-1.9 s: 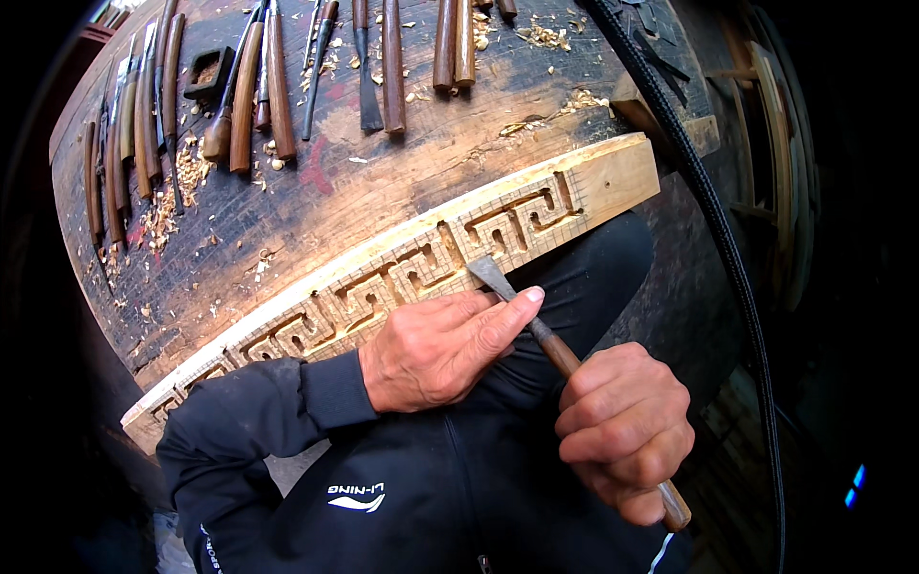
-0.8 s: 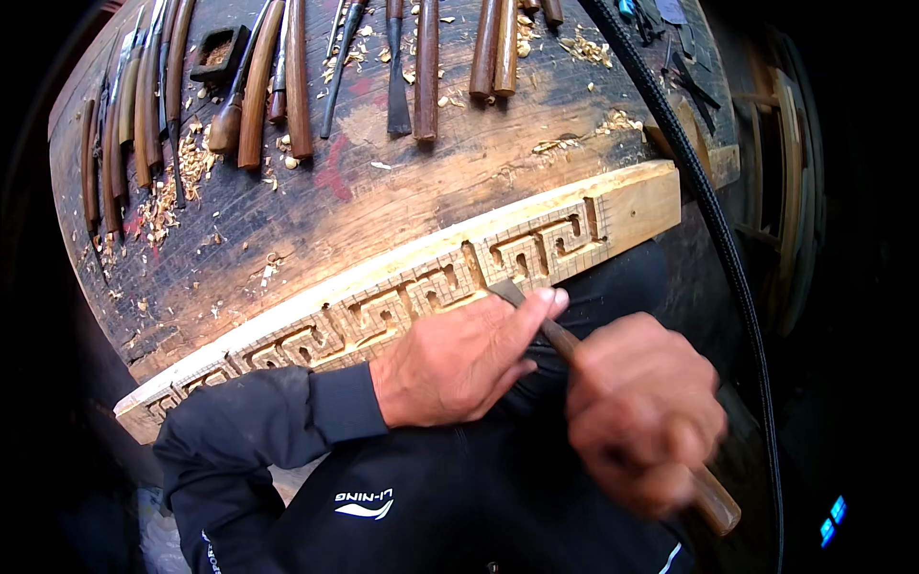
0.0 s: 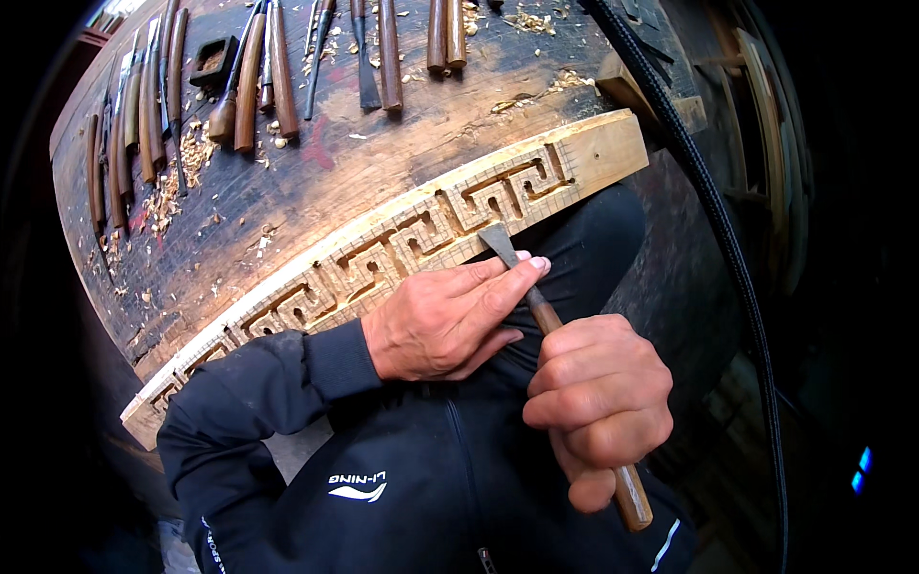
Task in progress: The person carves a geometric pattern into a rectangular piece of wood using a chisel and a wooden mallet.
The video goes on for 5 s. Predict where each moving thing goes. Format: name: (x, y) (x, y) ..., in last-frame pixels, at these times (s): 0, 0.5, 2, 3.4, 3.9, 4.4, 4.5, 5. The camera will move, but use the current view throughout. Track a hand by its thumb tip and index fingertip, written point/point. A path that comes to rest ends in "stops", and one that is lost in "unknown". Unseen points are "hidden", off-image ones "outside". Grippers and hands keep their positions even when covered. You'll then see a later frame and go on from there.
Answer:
flat chisel with wooden handle: (557, 342) (550, 330) (564, 321) (678, 287) (677, 298) (672, 286) (663, 280) (576, 352)
wooden plank with carved geometric pattern: (382, 255) (382, 255) (382, 255) (382, 255) (401, 210) (402, 219) (402, 221) (371, 254)
left hand: (507, 327)/(536, 258) (506, 325)/(526, 252) (511, 326)/(541, 244) (494, 316)/(530, 283) (387, 277)/(332, 190) (391, 284)/(336, 194) (398, 287)/(344, 199) (491, 354)/(519, 316)
right hand: (571, 526)/(572, 425) (578, 524)/(570, 418) (585, 496)/(570, 406) (784, 386)/(705, 367) (747, 374)/(670, 348) (747, 341)/(667, 328) (745, 339)/(667, 326) (728, 439)/(647, 414)

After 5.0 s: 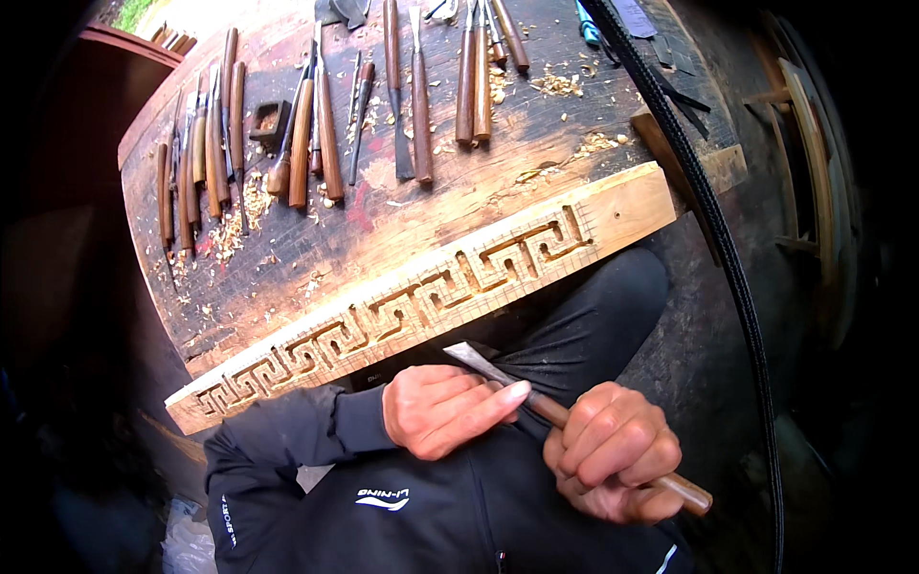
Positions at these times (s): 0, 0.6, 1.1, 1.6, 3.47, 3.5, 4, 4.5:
flat chisel with wooden handle: (560, 416) (516, 429) (523, 419) (370, 430) (347, 391) stops
left hand: (497, 405)/(520, 376) (478, 391)/(512, 358) (483, 376)/(508, 346) (444, 364)/(441, 343) (409, 337)/(406, 322) stops
right hand: (678, 522)/(612, 483) outside/(513, 529) outside/(501, 483) (280, 501)/(311, 468) (246, 496)/(301, 443) (246, 495)/(301, 443) (246, 495)/(303, 442) (242, 487)/(291, 435)

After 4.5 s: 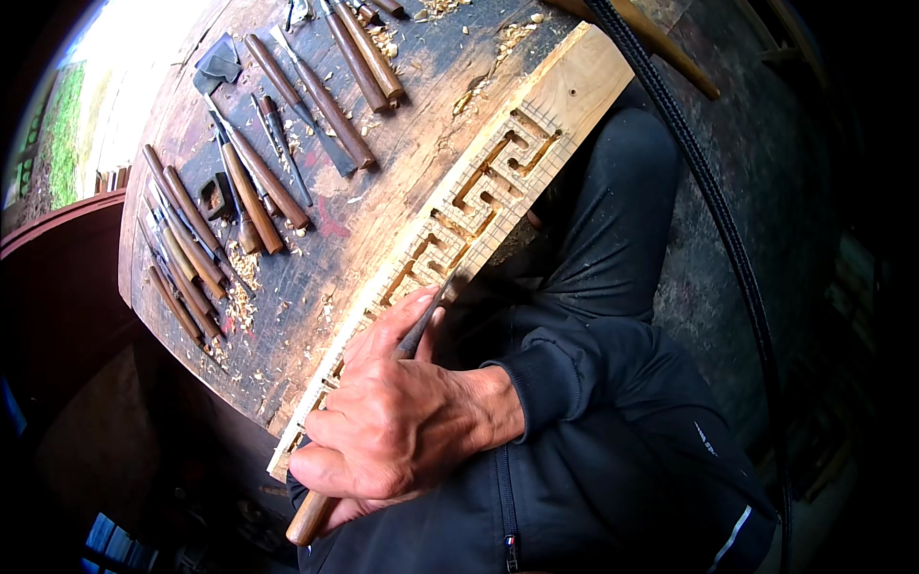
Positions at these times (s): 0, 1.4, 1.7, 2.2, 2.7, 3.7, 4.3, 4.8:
flat chisel with wooden handle: (382, 390) (387, 378) (496, 292) (552, 368) (507, 367) (488, 354) (515, 341) (500, 338)
left hand: (435, 316)/(423, 301) (435, 309)/(428, 284) (457, 314)/(452, 290) (519, 353)/(495, 292) (512, 343)/(484, 284) (507, 331)/(477, 278) (511, 339)/(483, 280) (518, 340)/(480, 278)
right hand: (323, 519)/(345, 457) (339, 505)/(344, 415) (494, 464)/(425, 308) (546, 562)/(569, 483) (449, 505)/(493, 482) (411, 467)/(446, 464) (476, 517)/(511, 447) (429, 520)/(483, 437)

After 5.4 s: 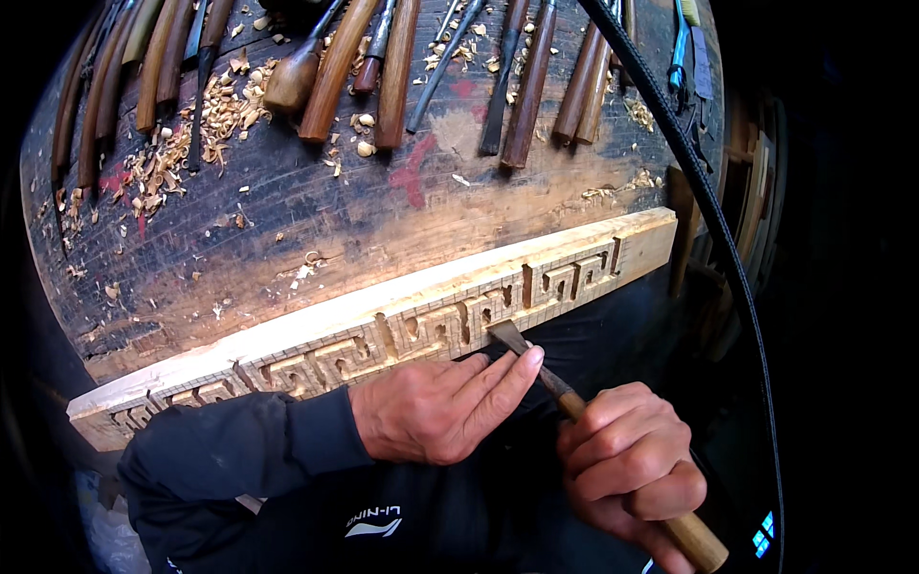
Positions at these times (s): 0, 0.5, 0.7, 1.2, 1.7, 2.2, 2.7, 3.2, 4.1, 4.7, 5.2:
flat chisel with wooden handle: (592, 423) (566, 431) (588, 445) (570, 444) (585, 436) (601, 427) (586, 419) (638, 410) (628, 393) (599, 407) (607, 430)
left hand: (492, 399)/(529, 352) (490, 404)/(525, 350) (493, 411)/(542, 367) (487, 412)/(539, 365) (494, 407)/(544, 358) (490, 396)/(543, 353) (484, 404)/(540, 348) (517, 408)/(577, 357) (509, 398)/(562, 330) (511, 394)/(559, 331) (527, 388)/(587, 351)
right hand: (663, 544)/(620, 497) (608, 559)/(574, 507) outside/(574, 524) outside/(572, 527) (601, 563)/(599, 515) (615, 501)/(620, 501) (636, 539)/(599, 485) (720, 518)/(679, 473) (736, 505)/(678, 453) (671, 534)/(624, 466) (644, 545)/(623, 499)

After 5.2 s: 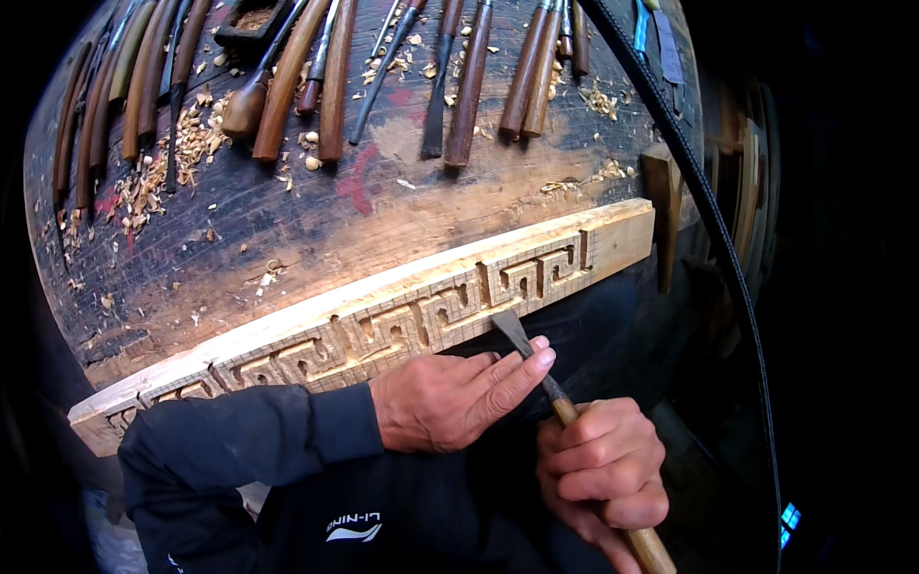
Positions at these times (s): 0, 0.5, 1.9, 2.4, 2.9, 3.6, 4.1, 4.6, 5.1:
flat chisel with wooden handle: (576, 428) (575, 410) (581, 422) (575, 404) (563, 408) (580, 411) (582, 401) (597, 394) (595, 453)
left hand: (499, 390)/(551, 347) (496, 390)/(539, 343) (502, 394)/(548, 352) (497, 389)/(538, 335) (495, 388)/(542, 337) (498, 392)/(538, 347) (494, 392)/(535, 334) (485, 393)/(538, 327) (465, 387)/(507, 360)
right hand: (618, 553)/(595, 502) (666, 542)/(608, 486) (639, 562)/(608, 499) (677, 561)/(607, 470) (642, 552)/(580, 476) (650, 551)/(594, 484) (629, 532)/(587, 461) (689, 516)/(618, 445) (692, 541)/(626, 511)

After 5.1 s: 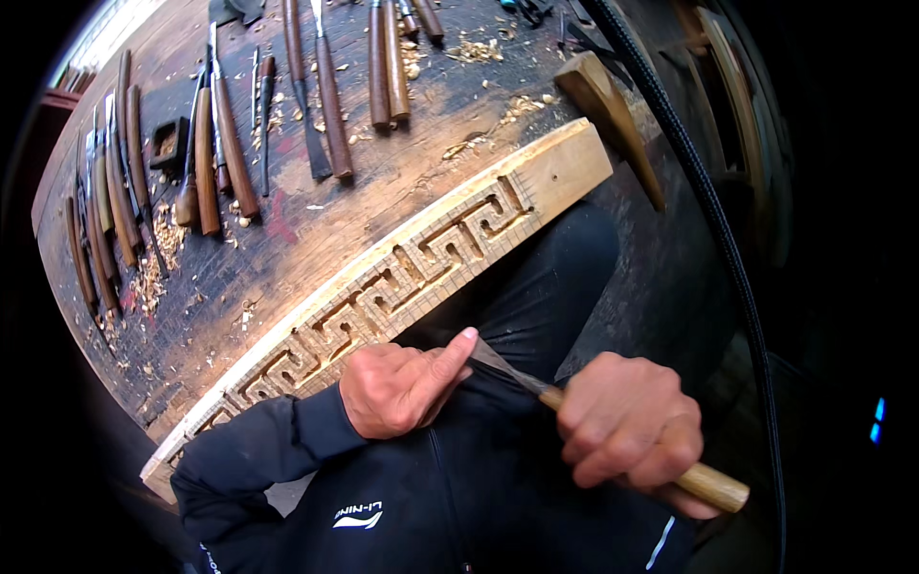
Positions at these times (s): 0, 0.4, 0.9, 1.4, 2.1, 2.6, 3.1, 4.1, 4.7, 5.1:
flat chisel with wooden handle: (582, 413) (557, 397) (517, 389) (504, 378) (509, 376) (532, 356) (535, 364) (536, 348) (538, 378) (532, 374)
left hand: (453, 370)/(473, 332) (472, 388)/(484, 327) (476, 383)/(477, 308) (476, 379)/(472, 308) (476, 381)/(476, 304) (478, 386)/(481, 300) (478, 390)/(486, 304) (470, 379)/(480, 286) (472, 390)/(488, 302) (471, 388)/(482, 296)
right hand: (727, 515)/(624, 482) (641, 554)/(578, 480) (495, 490)/(510, 467) (474, 522)/(501, 470) (476, 491)/(500, 457) (538, 465)/(531, 436) (602, 520)/(546, 447) (650, 496)/(552, 410) (592, 546)/(552, 465) (584, 548)/(542, 453)

